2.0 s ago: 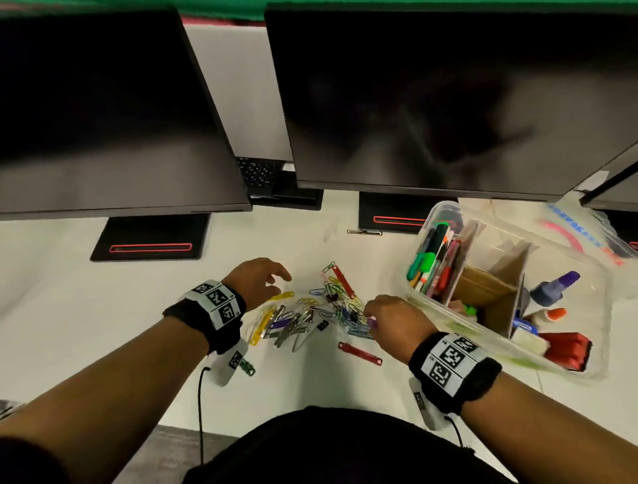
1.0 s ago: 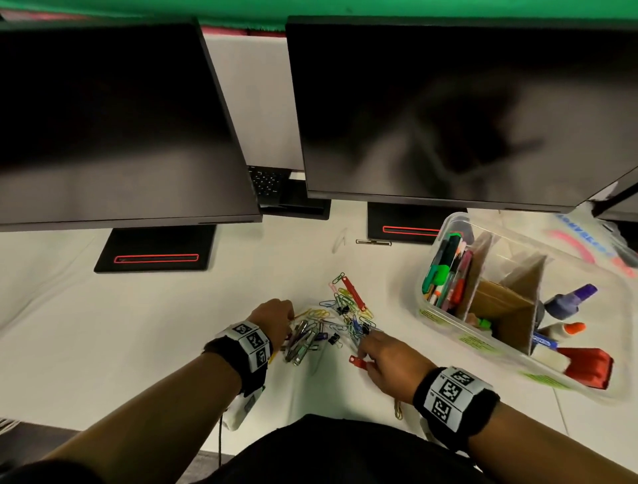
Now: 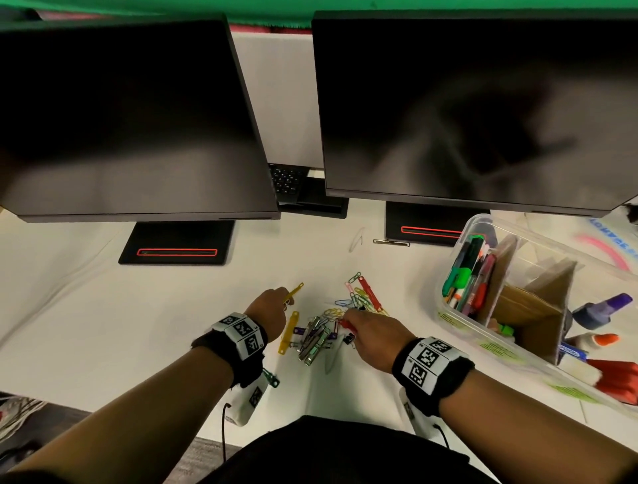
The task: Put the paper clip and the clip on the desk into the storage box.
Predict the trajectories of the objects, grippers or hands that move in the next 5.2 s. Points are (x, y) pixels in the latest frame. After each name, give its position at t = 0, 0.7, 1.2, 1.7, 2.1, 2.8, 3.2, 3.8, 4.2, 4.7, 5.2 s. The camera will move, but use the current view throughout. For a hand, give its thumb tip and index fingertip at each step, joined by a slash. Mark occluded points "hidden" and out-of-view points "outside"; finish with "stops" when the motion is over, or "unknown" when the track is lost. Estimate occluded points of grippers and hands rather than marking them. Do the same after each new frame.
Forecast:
yellow fastener strip: (294, 291) (309, 277) (307, 272) (317, 266) (316, 265) (313, 267) (331, 278) (282, 274) (289, 285) (296, 309) hidden
red fastener strip: (347, 324) (346, 313) (345, 305) hidden hidden hidden hidden hidden hidden (329, 358) hidden
left hand: (277, 304)/(291, 300) (311, 291)/(319, 294) (311, 286)/(317, 290) (320, 279)/(326, 282) (320, 277)/(325, 281) (312, 281)/(324, 282) (325, 292)/(337, 294) (274, 294)/(291, 288) (277, 302)/(291, 303) (286, 319)/(290, 325) (319, 349)/(305, 324)
right hand: (354, 330)/(342, 318) (318, 308)/(322, 304) (337, 308)/(340, 309) (333, 312)/(339, 316) (338, 304)/(341, 311) (344, 293)/(343, 296) (337, 289)/(338, 290) (369, 301)/(366, 298) (338, 338)/(331, 335) (337, 354)/(325, 352) (342, 322)/(336, 321)

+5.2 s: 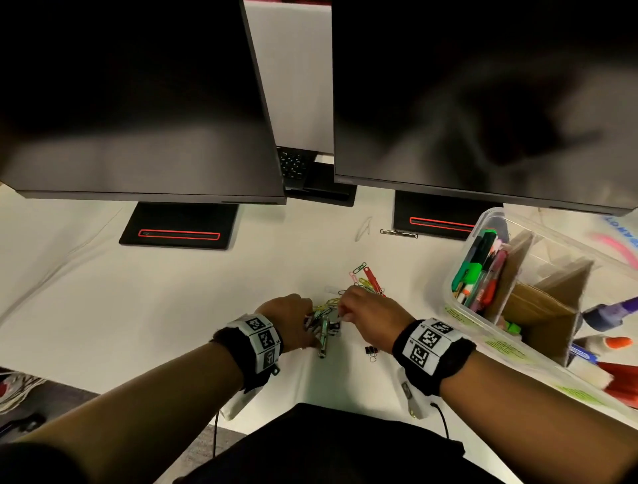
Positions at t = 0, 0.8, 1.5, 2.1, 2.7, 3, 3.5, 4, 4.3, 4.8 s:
clear plastic storage box: (548, 305) (548, 305) (548, 305) (548, 305) (548, 305) (548, 305) (564, 306) (550, 302) (544, 304) (542, 299)
yellow fastener strip: hidden hidden (290, 289) (317, 268) (474, 236) (494, 244) (520, 240) (556, 282) (543, 283) (518, 283)
red fastener strip: hidden hidden hidden (343, 317) (565, 260) hidden hidden hidden hidden hidden
bunch of metal fastener strips: (319, 323) (327, 312) (297, 294) (326, 275) (491, 251) (514, 261) (539, 259) hidden hidden hidden
left hand: (320, 338)/(307, 313) (321, 318)/(307, 308) (296, 301)/(282, 302) (322, 275)/(310, 289) (476, 243)/(459, 257) (504, 248)/(488, 257) (531, 249)/(514, 261) (545, 285)/(531, 265) (530, 284)/(563, 260) (481, 253)/(507, 254)
right hand: (345, 313)/(339, 311) (364, 297)/(355, 280) (331, 343)/(327, 333) (344, 324)/(345, 309) (554, 268)/(563, 272) (559, 261)/(551, 253) (555, 314)/(543, 298) (563, 379)/(524, 349) (556, 379)/(521, 354) (528, 347)/(505, 333)

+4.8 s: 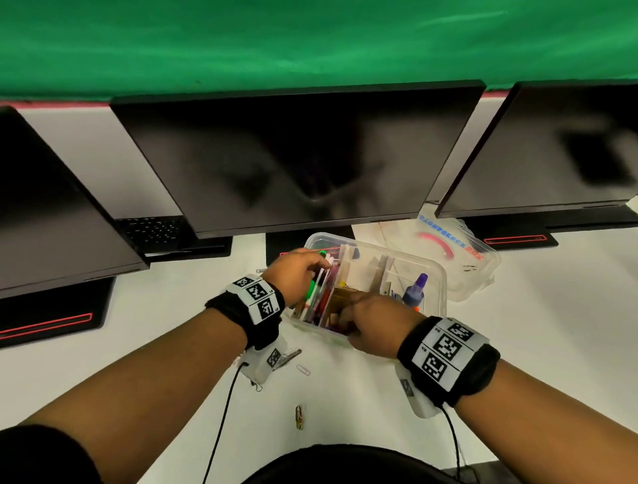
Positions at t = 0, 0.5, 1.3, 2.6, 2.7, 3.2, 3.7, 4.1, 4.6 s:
yellow fastener strip: (174, 385) (174, 385) (190, 366) (201, 352) (202, 353) (203, 379) (209, 370) (209, 362) (209, 353)
purple fastener strip: (201, 369) (201, 369) (201, 369) (201, 369) (201, 369) (201, 368) (215, 366) (211, 362) (212, 354)
left hand: (309, 269)/(331, 264) (176, 356)/(194, 346) (182, 370)/(183, 355) (188, 364)/(202, 349) (189, 364)/(203, 353) (203, 390)/(203, 361) (202, 369)/(207, 364) (202, 360)/(202, 362) (197, 360)/(210, 352)
right hand: (348, 331)/(337, 326) (285, 358)/(272, 356) (259, 349)/(246, 355) (239, 355)/(241, 359) (240, 350)/(240, 354) (219, 376)/(220, 369) (253, 331)/(248, 328) (250, 353)/(253, 347) (251, 337)/(246, 339)

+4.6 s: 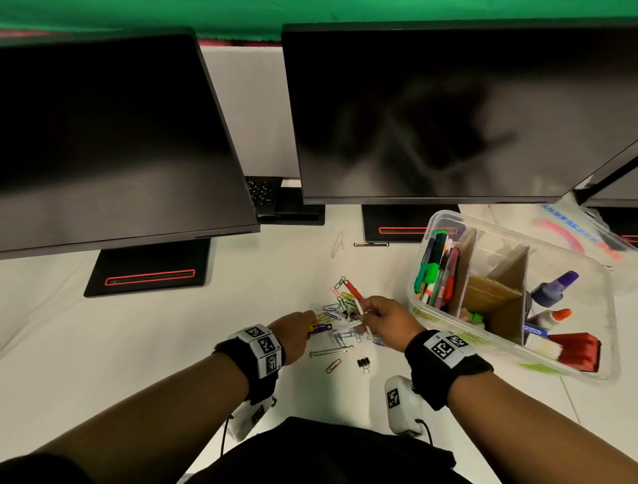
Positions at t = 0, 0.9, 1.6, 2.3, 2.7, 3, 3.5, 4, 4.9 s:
purple fastener strip: (322, 328) (318, 305) (316, 301) (332, 343) (336, 341) (335, 341) (338, 335) (338, 340) (453, 255)
silver fastener strip: (331, 351) (331, 351) (331, 351) (340, 350) (341, 352) (342, 353) (346, 350) (349, 349) hidden
large white paper clips: (347, 327) (344, 316) (356, 332) (360, 319) (448, 214) (506, 219) hidden hidden hidden
left hand: (303, 331)/(312, 324) (331, 313)/(328, 306) (328, 304)/(322, 315) (328, 352)/(328, 338) (329, 339)/(327, 336) (328, 340)/(328, 335) (332, 337)/(332, 331) (336, 334)/(332, 331) (462, 257)/(457, 251)
right hand: (362, 317)/(357, 318) (362, 320)/(357, 318) (348, 311)/(355, 311) (359, 302)/(360, 299) (450, 223)/(447, 221) (515, 233)/(513, 231) (488, 251)/(486, 244) (432, 313)/(409, 295) (521, 362)/(501, 337)

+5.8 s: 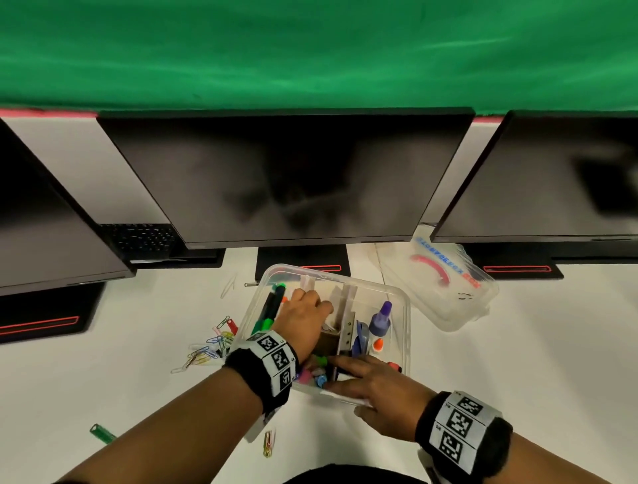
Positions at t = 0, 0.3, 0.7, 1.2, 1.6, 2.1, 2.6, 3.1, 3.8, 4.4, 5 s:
yellow fastener strip: hidden hidden hidden (292, 370) (305, 373) hidden hidden hidden hidden hidden hidden
red fastener strip: (232, 326) (232, 326) (232, 326) (232, 326) (232, 326) (232, 326) hidden hidden hidden (179, 367) (181, 373)
green fastener strip: (103, 434) (103, 434) (103, 434) (103, 434) (103, 434) (103, 434) (103, 434) (121, 413) (111, 403) (128, 394) (132, 384)
silver fastener strip: (250, 284) (250, 284) (250, 284) (250, 284) (250, 284) (250, 284) (250, 284) (250, 284) (236, 288) (170, 350) hidden
left hand: (317, 313)/(328, 300) (314, 309)/(337, 293) (307, 294)/(329, 283) (296, 298)/(316, 286) (294, 296)/(310, 293) (202, 329)/(217, 326) (111, 422)/(134, 392) (129, 391)/(140, 384) (119, 388)/(125, 381) (136, 381)/(141, 371) (144, 378)/(162, 364)
right hand: (355, 401)/(317, 380) (354, 404)/(318, 381) (322, 351)/(319, 324) (299, 341)/(299, 354) (301, 363)/(298, 370) (322, 307)/(333, 312) (196, 322)/(203, 325) (212, 353)/(234, 332) (199, 314)/(227, 289) (190, 353)/(190, 340) (204, 362)/(204, 355)

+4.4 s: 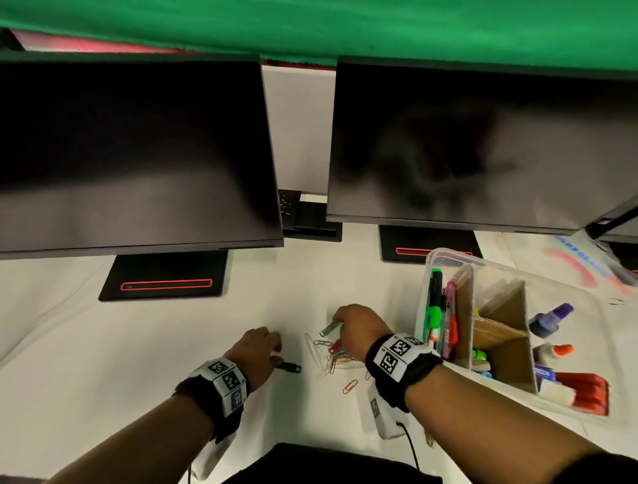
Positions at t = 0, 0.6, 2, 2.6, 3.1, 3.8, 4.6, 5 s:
red fastener strip: (337, 346) (330, 350) (345, 364) (365, 358) (403, 370) (389, 385) (486, 299) (523, 284)
green fastener strip: (288, 367) (292, 357) (329, 324) (322, 340) (363, 411) (350, 385) (369, 309) (390, 287)
large white paper clip: (313, 349) (313, 349) hidden hidden hidden hidden hidden (394, 323)
left hand: (282, 352)/(280, 341) (290, 350)/(302, 337) (319, 330)/(333, 312) (315, 335)/(319, 329) (348, 395)/(360, 392) (342, 382)/(347, 377) (376, 308)/(367, 309) (391, 282)/(392, 292)
right hand: (340, 331)/(331, 317) (347, 341)/(340, 333) (357, 366)/(351, 361) (373, 365)/(373, 364) (417, 377)/(408, 374) (394, 393)/(398, 395) (476, 311)/(473, 313) (512, 311)/(518, 310)

